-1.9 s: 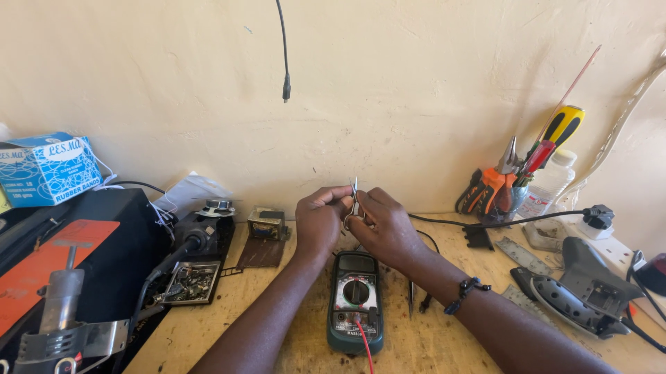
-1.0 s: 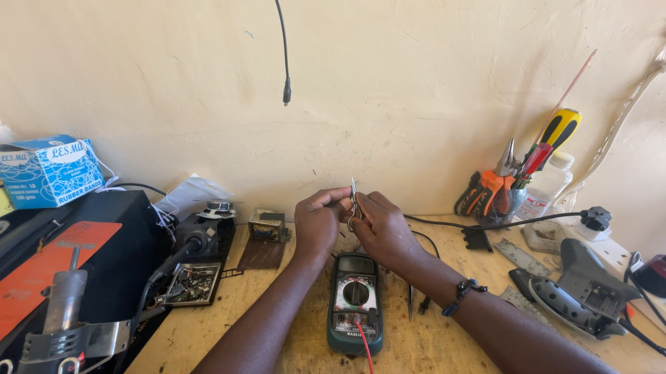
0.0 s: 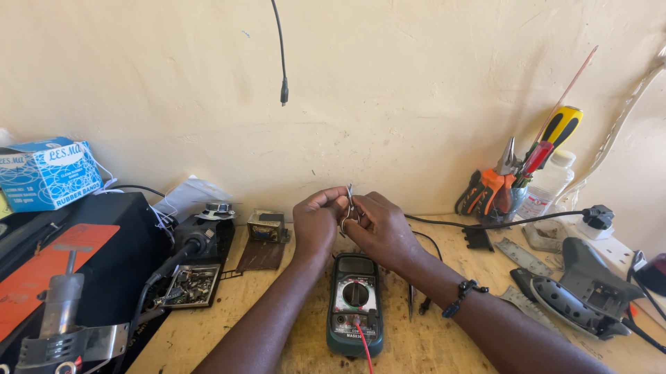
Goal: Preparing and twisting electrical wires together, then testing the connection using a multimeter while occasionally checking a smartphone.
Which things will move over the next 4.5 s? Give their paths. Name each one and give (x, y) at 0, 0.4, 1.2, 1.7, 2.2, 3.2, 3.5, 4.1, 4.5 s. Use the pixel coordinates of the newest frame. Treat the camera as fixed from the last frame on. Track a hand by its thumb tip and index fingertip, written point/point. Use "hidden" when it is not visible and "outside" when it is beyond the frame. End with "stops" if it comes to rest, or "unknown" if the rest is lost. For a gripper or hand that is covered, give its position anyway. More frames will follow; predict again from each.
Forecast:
small metal scissors: (350, 208) (350, 208) (349, 206) (351, 209) (353, 208) (380, 244) stops
black multimeter lead wire: (429, 239) (429, 239) (432, 239) (432, 240) (432, 239) hidden hidden (353, 253) (338, 259)
left hand: (345, 198)/(346, 187) (347, 200)/(346, 188) (346, 194)/(346, 182) (347, 199)/(347, 188) (349, 199)/(350, 187) (336, 203)/(342, 189) (374, 205)/(380, 196) (356, 210)/(360, 200) (342, 209)/(345, 200)
right hand: (343, 217)/(346, 203) (345, 218)/(348, 207) (342, 217)/(348, 206) (344, 217)/(349, 208) (347, 214)/(350, 202) (383, 214)/(377, 216) (226, 208)/(228, 214) outside outside

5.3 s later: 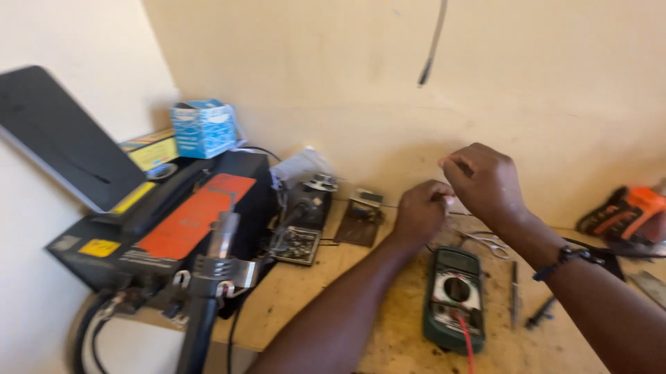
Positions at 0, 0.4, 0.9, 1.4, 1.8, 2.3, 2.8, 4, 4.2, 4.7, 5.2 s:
small metal scissors: (487, 242) (487, 242) (487, 242) (487, 242) (487, 242) (467, 221) (449, 202) (454, 193) stops
black multimeter lead wire: (430, 249) (432, 238) (419, 241) (417, 243) (503, 231) (415, 245) (416, 244) (418, 229) stops
left hand: (445, 199)/(453, 192) (456, 193)/(461, 186) (438, 198)/(441, 190) (436, 198)/(436, 192) (429, 202)/(434, 195) (430, 199)/(436, 191) (447, 192)/(447, 193) (437, 187)/(430, 172) (436, 186)/(427, 172) (446, 190)/(432, 172) (433, 186)/(427, 173)
right hand: (447, 159)/(448, 169) (471, 173)/(467, 179) (455, 187)/(452, 191) (455, 194)/(450, 191) (475, 210)/(466, 210) (450, 221)/(465, 225) (444, 203)/(456, 204) (437, 214)/(437, 186) (436, 214)/(434, 187) stops

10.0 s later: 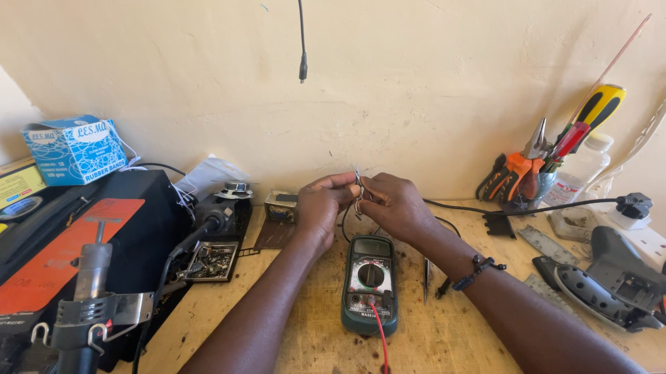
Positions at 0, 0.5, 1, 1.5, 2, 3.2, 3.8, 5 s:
right hand: (354, 199)/(357, 175) (359, 196)/(356, 170) (360, 197)/(356, 169) (361, 198)/(353, 170) (367, 192)/(364, 167) (356, 199)/(354, 172) stops

